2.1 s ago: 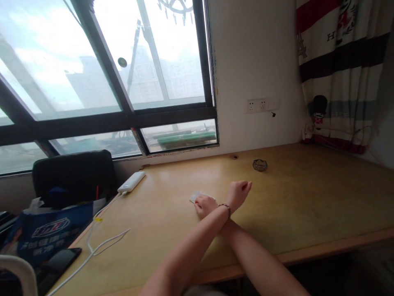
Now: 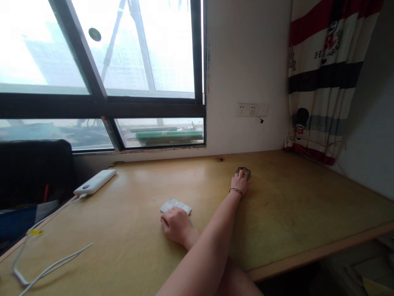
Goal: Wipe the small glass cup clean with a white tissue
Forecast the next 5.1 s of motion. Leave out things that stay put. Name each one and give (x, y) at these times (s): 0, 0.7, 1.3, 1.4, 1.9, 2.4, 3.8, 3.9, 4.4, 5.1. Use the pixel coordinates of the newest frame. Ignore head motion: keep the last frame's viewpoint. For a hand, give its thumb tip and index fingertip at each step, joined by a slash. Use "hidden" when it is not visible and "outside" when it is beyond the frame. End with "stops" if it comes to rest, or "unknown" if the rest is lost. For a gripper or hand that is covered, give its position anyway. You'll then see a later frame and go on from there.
small clear glass cup: (243, 173) (197, 164) (132, 181) (132, 181) (134, 183) (132, 182) (128, 184) stops
white tissue: (176, 207) (176, 207) (176, 207) (176, 207) (176, 207) (176, 207) (107, 231) (107, 231) (105, 232) (99, 233)
left hand: (251, 183)/(247, 175) (200, 171)/(198, 169) (135, 185)/(133, 184) (135, 185)/(134, 185) (137, 187)/(136, 185) (138, 186)/(137, 179) (126, 244)/(129, 226) (125, 243)/(128, 226) (124, 243)/(129, 227) (179, 191)/(183, 187)

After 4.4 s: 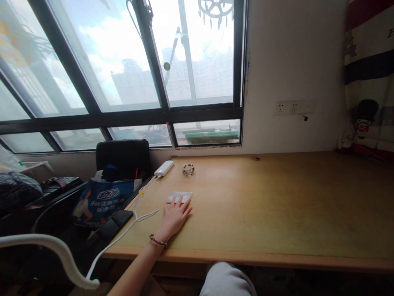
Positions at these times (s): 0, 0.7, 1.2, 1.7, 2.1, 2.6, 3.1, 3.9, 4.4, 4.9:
white tissue: (180, 198) (179, 196) (179, 196) (179, 196) (179, 196) (179, 196) (233, 187) stops
left hand: (190, 208)/(191, 199) (226, 178)/(228, 175) (234, 184)/(235, 186) (234, 185)/(236, 188) (232, 184)/(235, 187) (203, 184)/(193, 178) (235, 192)/(237, 194) (233, 184)/(231, 185) (225, 181)/(222, 182) (224, 181)/(222, 181)

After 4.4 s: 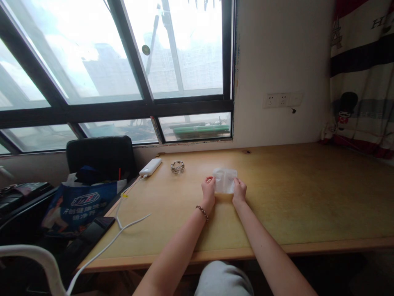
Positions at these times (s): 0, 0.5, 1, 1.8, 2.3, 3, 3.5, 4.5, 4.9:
left hand: (216, 177)/(214, 178) (215, 177)/(214, 178) (229, 183)/(227, 180) (225, 180)/(224, 181) (216, 173)/(225, 176) (222, 180)/(221, 178) (220, 178)/(222, 179) (187, 174)/(188, 173) (185, 170)/(182, 168)

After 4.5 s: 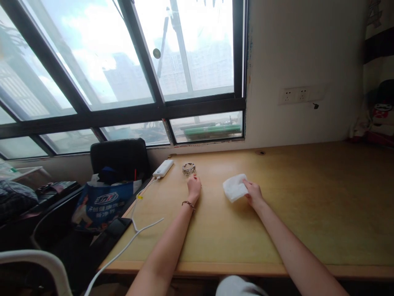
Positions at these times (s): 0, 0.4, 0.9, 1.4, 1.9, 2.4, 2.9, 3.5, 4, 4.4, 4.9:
small clear glass cup: (189, 169) (189, 169) (217, 166) (233, 173) (241, 180) (238, 180) (239, 181) (237, 183) (236, 188) (238, 183) (237, 185)
white tissue: (235, 187) (235, 187) (242, 179) (240, 178) (241, 188) (242, 188) (241, 190) (239, 191) (235, 196) (240, 194) (239, 197)
left hand: (199, 176)/(199, 174) (196, 171)/(193, 169) (220, 175)/(219, 173) (232, 185)/(234, 183) (240, 190)/(235, 177) (237, 188)/(235, 182) (239, 192)/(234, 181) (235, 188)/(234, 185) (230, 184)/(230, 188) (238, 189)/(239, 185) (229, 181)/(235, 189)
right hand: (243, 179)/(243, 185) (243, 178)/(240, 183) (247, 175)/(243, 178) (238, 181)/(238, 176) (243, 179)/(243, 184) (247, 175)/(242, 176) (237, 185)/(234, 181) (240, 183)/(239, 181) (237, 185)/(236, 186) (241, 181)/(239, 187) (238, 184)/(238, 185)

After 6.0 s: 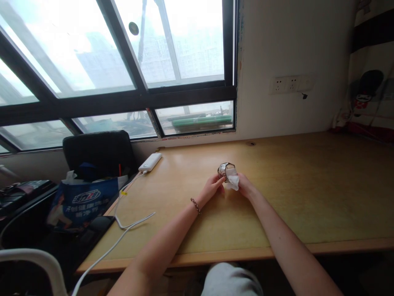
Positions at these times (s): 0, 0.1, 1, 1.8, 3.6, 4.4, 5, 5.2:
small clear glass cup: (227, 172) (228, 174) (227, 174) (225, 178) (226, 173) (230, 170) (241, 172) (241, 172)
white tissue: (232, 179) (233, 179) hidden (230, 184) hidden (230, 180) (221, 181) (215, 172)
left hand: (226, 178)/(229, 178) (226, 179)/(229, 179) (229, 184)/(229, 178) (218, 173)/(223, 182) (222, 181)/(227, 174) (228, 186)/(228, 171) (216, 178)/(217, 179) (212, 172)/(212, 174)

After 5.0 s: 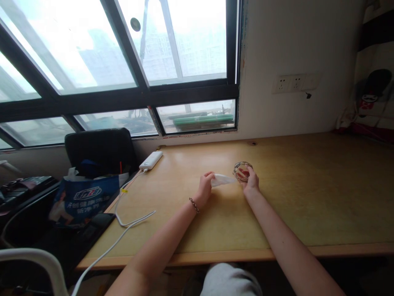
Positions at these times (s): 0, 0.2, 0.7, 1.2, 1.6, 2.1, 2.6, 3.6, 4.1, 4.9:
small clear glass cup: (243, 172) (243, 172) (233, 173) (227, 176) (228, 175) (225, 177) (226, 176) (224, 178) (231, 173) (222, 181)
white tissue: (222, 180) (216, 172) (223, 169) (219, 171) (221, 175) (214, 171) (217, 172) (214, 183) (211, 172) (218, 168)
left hand: (216, 177)/(218, 179) (213, 171)/(213, 173) (225, 181)/(229, 179) (222, 180)/(226, 174) (225, 182)/(229, 181) (221, 179)/(225, 176) (222, 182)/(227, 182) (216, 169)/(220, 178) (211, 167)/(215, 168) (217, 170)/(223, 169)
right hand: (245, 167)/(245, 170) (246, 167)/(245, 170) (235, 170)/(235, 171) (226, 173)/(230, 174) (232, 170)/(229, 171) (230, 170)/(225, 172) (232, 171)/(228, 169) (233, 168)/(228, 171) (240, 165)/(239, 172) (228, 170)/(226, 175)

